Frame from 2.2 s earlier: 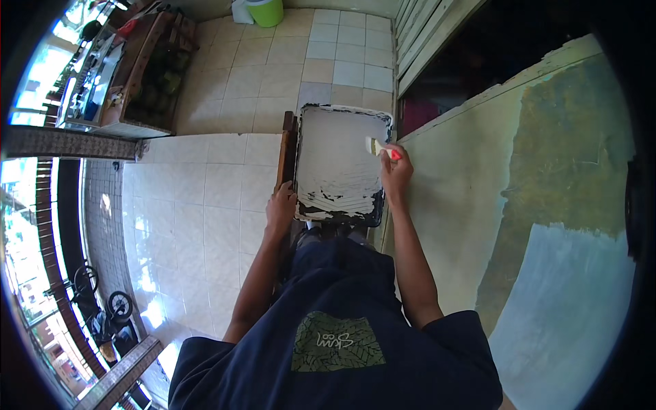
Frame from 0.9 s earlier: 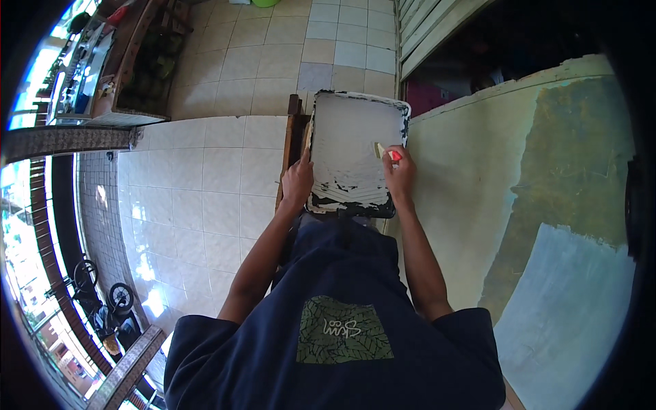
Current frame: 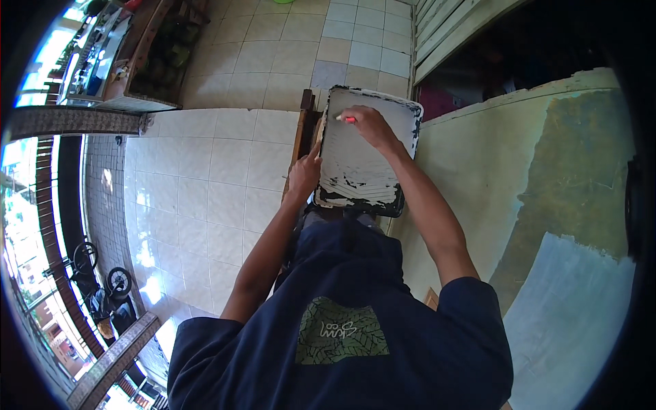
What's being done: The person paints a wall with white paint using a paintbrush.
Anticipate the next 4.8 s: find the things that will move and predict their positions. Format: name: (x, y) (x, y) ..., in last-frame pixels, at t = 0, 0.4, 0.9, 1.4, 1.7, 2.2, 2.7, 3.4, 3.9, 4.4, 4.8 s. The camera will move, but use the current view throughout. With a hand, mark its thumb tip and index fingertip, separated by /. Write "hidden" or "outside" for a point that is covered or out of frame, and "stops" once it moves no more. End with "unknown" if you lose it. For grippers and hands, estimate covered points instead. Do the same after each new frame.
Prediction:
paintbrush with red-tipped handle: (344, 118) (380, 137) (403, 157) (398, 149) (399, 151) (374, 147) (359, 138) (397, 152) (431, 159) (417, 163) (428, 162)
left hand: (318, 162)/(318, 142) (318, 161)/(317, 146) (319, 158)/(316, 159) (316, 154)/(312, 154) (315, 153)/(312, 154) (316, 173)/(313, 166) stops
right hand: (352, 119)/(344, 116) (386, 136)/(390, 134) (416, 158)/(419, 157) (410, 148)/(413, 149) (409, 151)/(412, 150) (379, 155)/(377, 148) (364, 143)/(361, 135) (399, 151)/(403, 149) (437, 158)/(442, 158) (418, 170)/(421, 169) (432, 173)/(435, 171)

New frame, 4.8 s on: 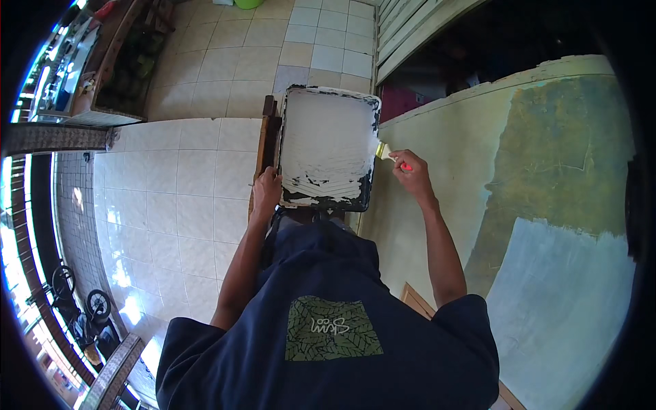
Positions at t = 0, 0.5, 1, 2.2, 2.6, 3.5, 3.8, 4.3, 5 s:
paintbrush with red-tipped handle: (391, 156) (396, 153) (386, 164) (386, 142) (393, 144) (386, 148) (384, 162) (399, 167) (395, 155)
right hand: (396, 166)/(399, 164) (404, 165)/(406, 164) (393, 164)/(395, 164) (390, 141)/(395, 143) (399, 144)/(404, 147) (396, 145)/(400, 144) (393, 156)/(396, 157) (409, 162)/(412, 162) (399, 163)/(403, 162)

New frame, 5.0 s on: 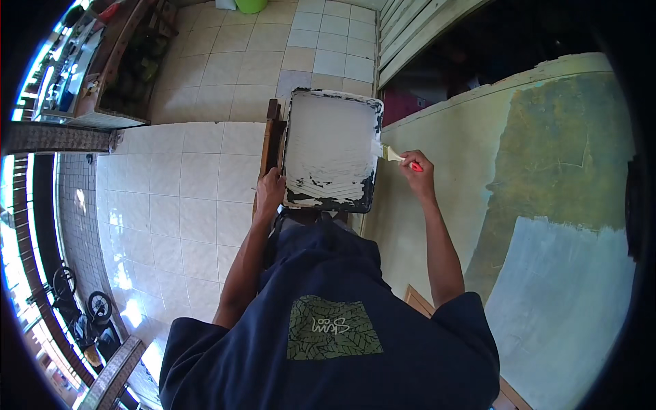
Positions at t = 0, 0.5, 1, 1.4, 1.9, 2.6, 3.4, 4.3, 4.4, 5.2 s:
paintbrush with red-tipped handle: (397, 157) (389, 145) (405, 146) (381, 135) (405, 145) (384, 147) (384, 174) hidden hidden hidden
black paint tray with white paint: (332, 149) (331, 150) (330, 149) (332, 149) (331, 149) (333, 149) (349, 120) stops
left hand: (283, 177)/(279, 174) (282, 177)/(278, 172) (283, 176)/(278, 173) (283, 178)/(279, 172) (282, 177)/(278, 173) (282, 176)/(279, 174) (278, 158)/(272, 150) (591, 165)/(598, 139) (591, 166)/(599, 141) (588, 170)/(595, 155)
right hand: (401, 164)/(405, 164) (394, 144)/(401, 147) (415, 141)/(420, 147) (388, 141)/(391, 140) (413, 152)/(416, 152) (390, 147)/(392, 146) (384, 180)/(394, 179) unknown

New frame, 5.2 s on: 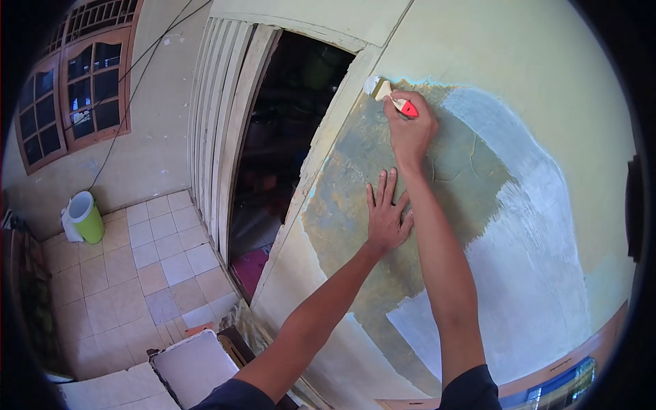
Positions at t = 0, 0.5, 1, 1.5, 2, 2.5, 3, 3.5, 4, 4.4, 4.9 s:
paintbrush with red-tipped handle: (388, 94) (387, 91) (398, 101) (390, 99) (401, 103) (421, 105) (425, 106) (443, 109) (461, 111) (485, 122) (405, 95)
right hand: (390, 101)/(396, 97) (389, 97)/(395, 94) (399, 111)/(403, 107) (394, 107)/(399, 103) (404, 111)/(409, 108) (421, 113)/(427, 110) (424, 113)/(430, 110) (443, 116)/(449, 114) (462, 119)/(468, 117) (481, 127)/(492, 130) (406, 95)/(411, 95)

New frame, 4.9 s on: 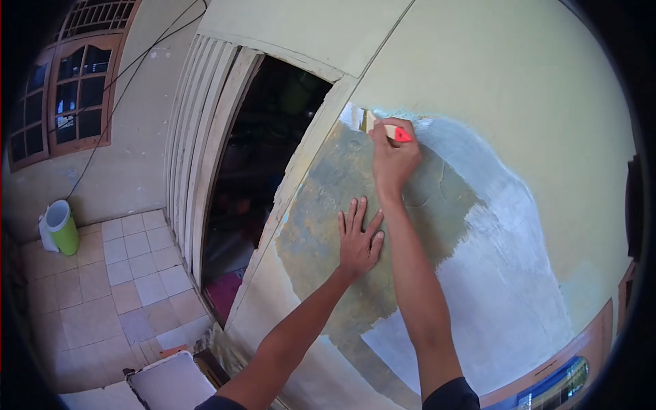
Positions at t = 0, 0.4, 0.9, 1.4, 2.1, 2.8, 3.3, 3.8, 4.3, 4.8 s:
paintbrush with red-tipped handle: (376, 125) (366, 124) (385, 130) (394, 134) (418, 133) (434, 137) (444, 140) (462, 148) (413, 136) (421, 137)
right hand: (378, 125)/(382, 125) (369, 125)/(373, 126) (390, 131)/(395, 132) (399, 137)/(404, 138) (422, 134)/(427, 136) (437, 138)/(443, 140) (447, 141)/(454, 142) (460, 149)/(467, 152) (413, 135)/(421, 137) (426, 137)/(433, 141)

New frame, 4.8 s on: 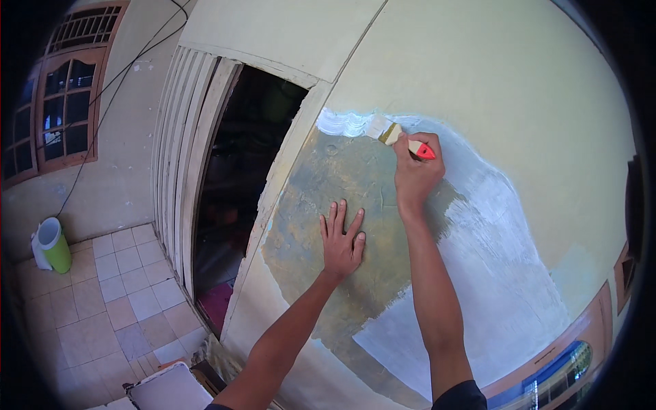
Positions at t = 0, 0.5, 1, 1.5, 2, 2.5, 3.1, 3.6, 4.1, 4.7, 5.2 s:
paintbrush with red-tipped handle: (398, 136) (424, 137) (438, 142) (359, 141) (326, 136) (330, 136) (386, 161) (381, 153) (367, 143) (344, 136) (341, 130)
right hand: (402, 136)/(409, 140) (426, 135)/(433, 141) (442, 140)/(449, 146) (361, 144)/(368, 144) (323, 144)/(327, 143) (327, 146)/(330, 145) (379, 168)/(385, 167) (383, 160)/(389, 160) (372, 154)/(378, 151) (346, 141)/(351, 140) (342, 136)/(347, 135)

